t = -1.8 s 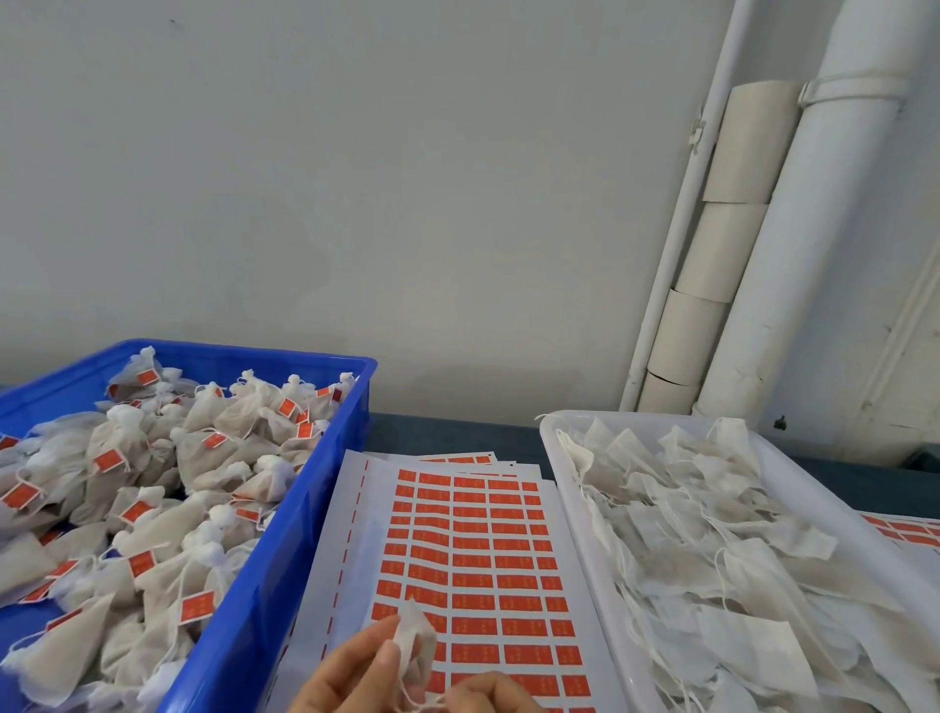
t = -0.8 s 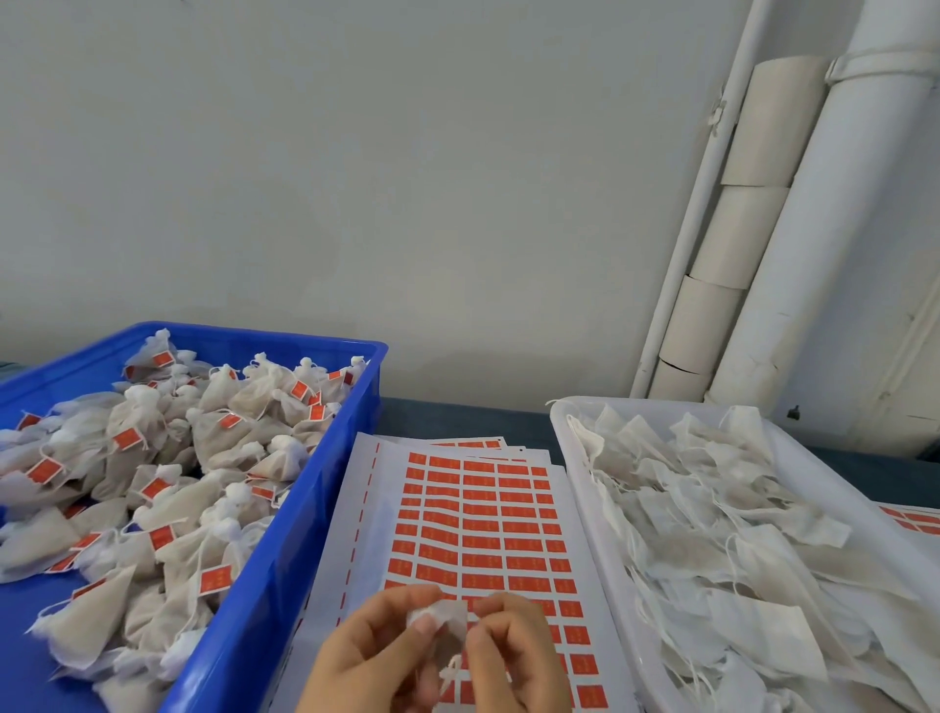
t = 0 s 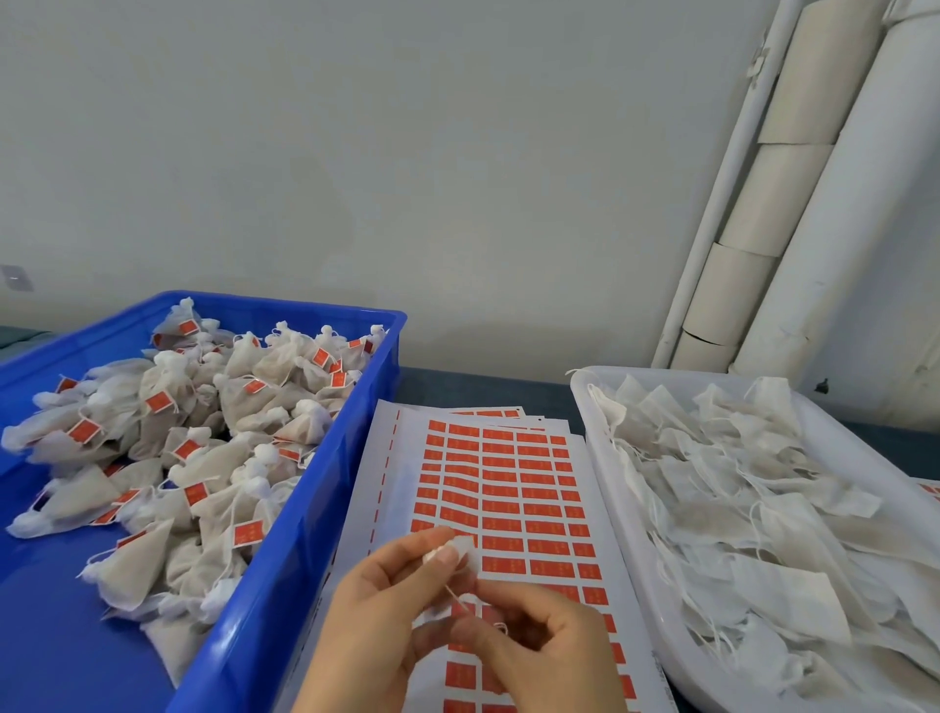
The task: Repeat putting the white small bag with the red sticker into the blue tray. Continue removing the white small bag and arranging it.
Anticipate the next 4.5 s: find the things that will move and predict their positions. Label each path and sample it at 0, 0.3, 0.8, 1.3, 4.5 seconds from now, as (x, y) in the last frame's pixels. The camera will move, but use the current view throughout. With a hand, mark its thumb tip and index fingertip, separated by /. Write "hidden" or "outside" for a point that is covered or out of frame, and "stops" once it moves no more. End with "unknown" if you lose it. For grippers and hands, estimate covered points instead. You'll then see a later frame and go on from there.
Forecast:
small white drawstring bag: (455, 570) (444, 563) (477, 611) (498, 625) (457, 657)
left hand: (459, 552)/(461, 540) (442, 546)/(443, 530) (474, 628)/(479, 583) (491, 584)/(492, 590) (440, 564)/(444, 557)
right hand: (454, 590)/(473, 575) (467, 611)/(474, 620) (477, 612)/(489, 622) (458, 621)/(471, 631) (471, 632)/(469, 640)

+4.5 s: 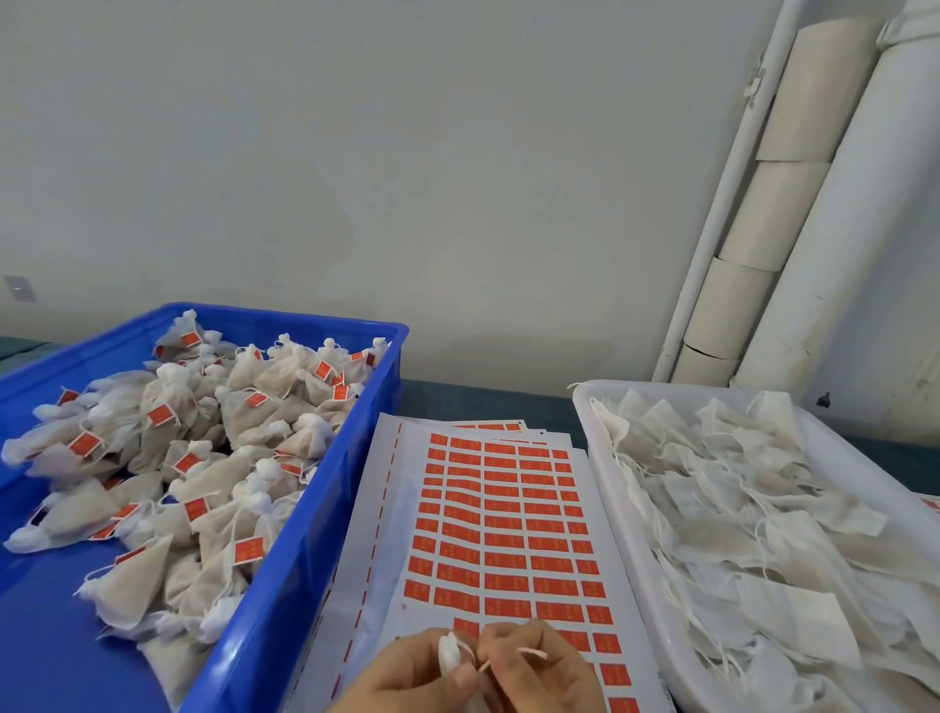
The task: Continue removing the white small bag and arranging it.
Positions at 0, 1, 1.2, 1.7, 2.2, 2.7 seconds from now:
small white drawstring bag: (461, 679) (472, 690) (478, 692) (472, 685) (477, 686) (469, 675)
left hand: (443, 582)/(447, 574) (493, 651)/(509, 614) (500, 640)/(496, 626) (487, 629)/(479, 618) (518, 675)/(511, 673) (467, 604)/(466, 591)
right hand: (477, 656)/(473, 662) (473, 627)/(474, 648) (482, 619)/(488, 636) (471, 616)/(474, 628) (481, 601)/(462, 610) (459, 628)/(474, 618)

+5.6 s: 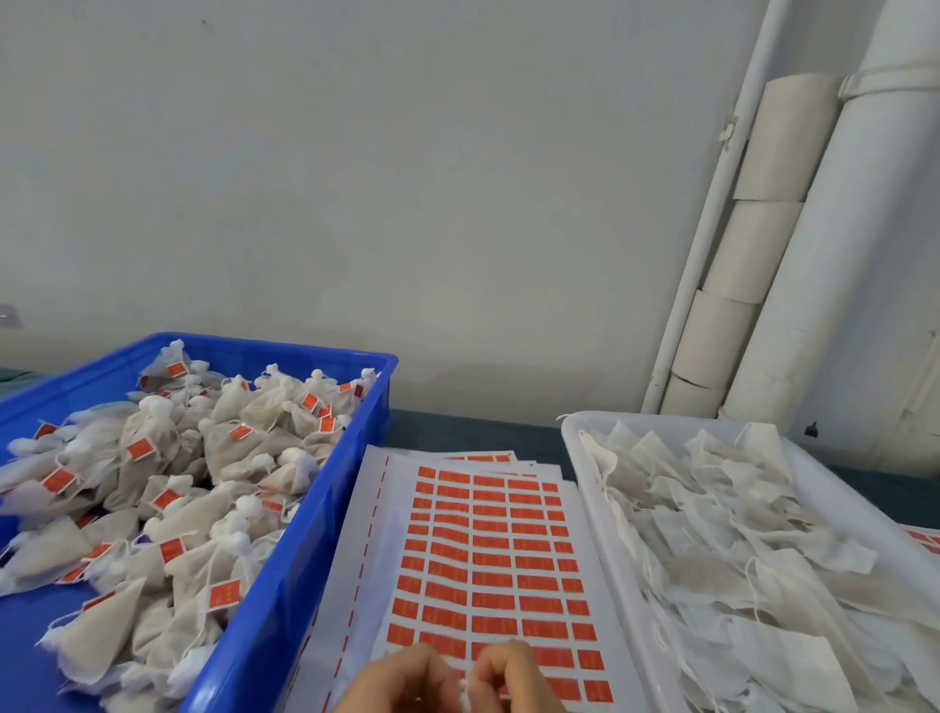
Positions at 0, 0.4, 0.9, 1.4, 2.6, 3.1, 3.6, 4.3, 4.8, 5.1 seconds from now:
small white drawstring bag: (464, 701) outside outside outside outside outside outside outside outside outside
left hand: (473, 681)/(458, 689) (493, 706)/(492, 677) (457, 700)/(472, 665) (461, 676)/(473, 681) (445, 659)/(456, 661) (440, 701)/(465, 677) (447, 697)/outside (465, 671)/(471, 667) outside/(487, 691) outside/(483, 710)
right hand: (477, 634)/(486, 663) (472, 675)/(476, 672) (520, 622)/(496, 627) (517, 621)/(506, 619) outside outside (456, 688)/outside (434, 696)/(445, 712) (465, 710)/(454, 690) outside/(442, 700)

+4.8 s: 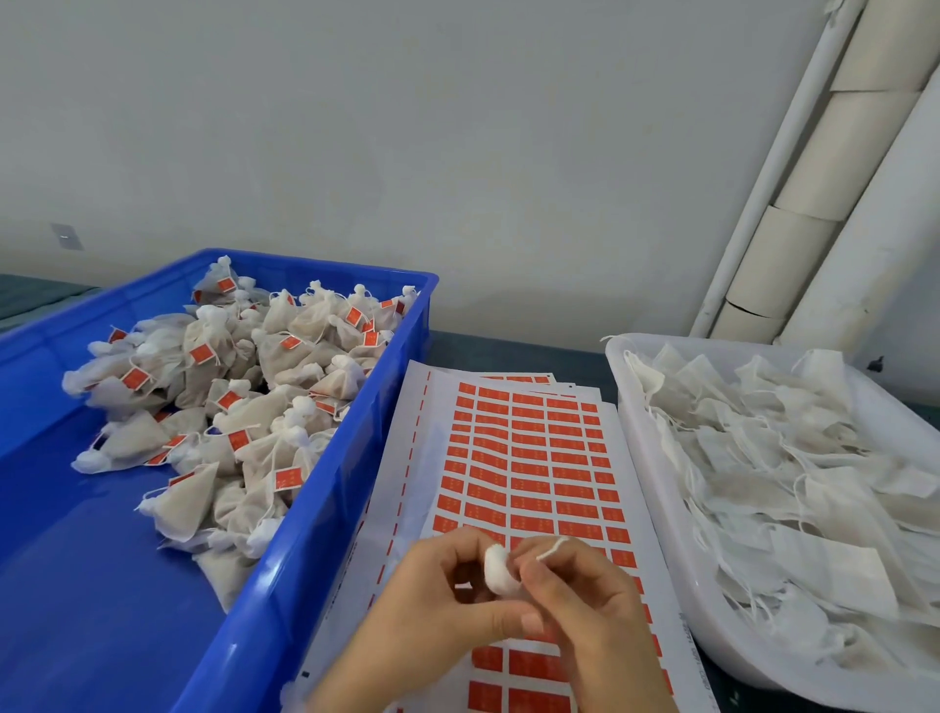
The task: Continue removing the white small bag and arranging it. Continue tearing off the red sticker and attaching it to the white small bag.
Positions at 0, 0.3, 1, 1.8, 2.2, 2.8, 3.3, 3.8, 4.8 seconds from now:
small white drawstring bag: (514, 595) (514, 631) (497, 636) (501, 623) (494, 640) (505, 615) (510, 622) (509, 622) (501, 606)
left hand: (550, 613)/(533, 565) (529, 587)/(530, 578) (512, 570)/(528, 528) (527, 560)/(542, 537) (525, 579)/(543, 540) (517, 557)/(504, 545) (527, 596)/(529, 577) (528, 574)/(533, 569) (497, 549)/(516, 571)
right hand: (515, 575)/(504, 560) (509, 589)/(494, 565) (499, 591)/(485, 581) (512, 573)/(499, 554) (503, 603)/(487, 584) (508, 571)/(514, 569) (516, 554)/(510, 559) (512, 567)/(538, 536) (497, 586)/(497, 578)

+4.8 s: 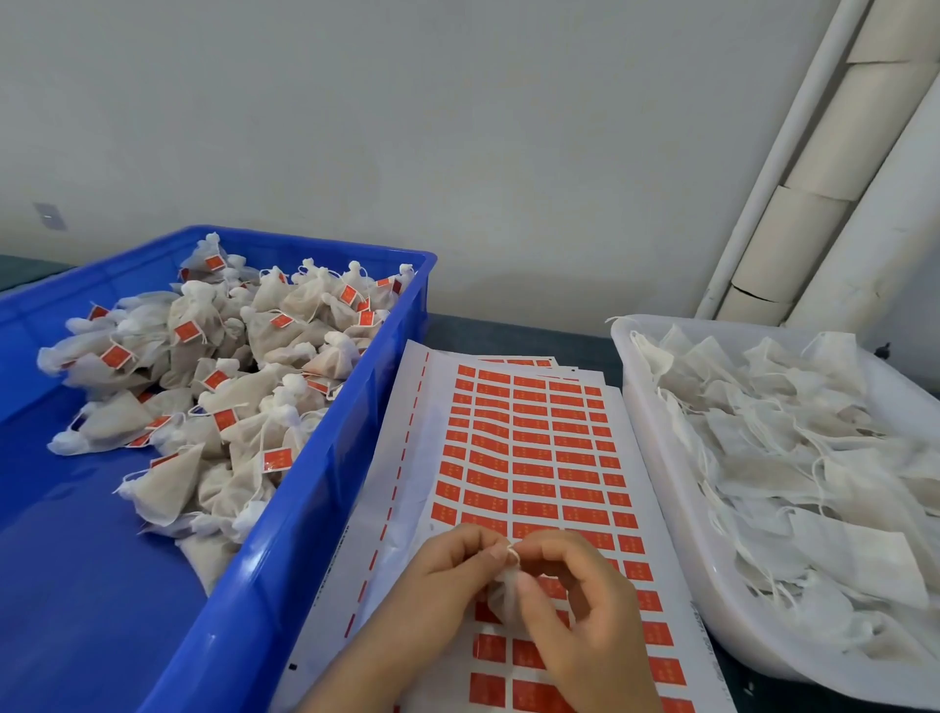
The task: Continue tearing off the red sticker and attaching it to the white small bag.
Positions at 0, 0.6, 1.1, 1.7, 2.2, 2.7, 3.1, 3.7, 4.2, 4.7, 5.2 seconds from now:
small white drawstring bag: (505, 594) (520, 597) (528, 612) (506, 624) (507, 624) (506, 633) (490, 635) (500, 645) (470, 623) (436, 627) hidden
left hand: (500, 534)/(520, 557) (529, 548)/(536, 537) (533, 566)/(526, 544) (506, 605)/(512, 552) (505, 606)/(508, 526) (518, 578)/(517, 570) (512, 576)/(506, 572) (516, 592)/(518, 595) (453, 571)/(458, 575) (441, 513)/(463, 527) (514, 576)/(472, 500)
right hand: (501, 572)/(502, 564) (519, 549)/(523, 558) (529, 545)/(532, 552) (500, 568)/(505, 578) (500, 567)/(505, 579) (524, 561)/(519, 568) (547, 543)/(539, 560) (546, 539)/(538, 557) (516, 566)/(520, 529) (498, 530)/(482, 511) (479, 566)/(479, 497)

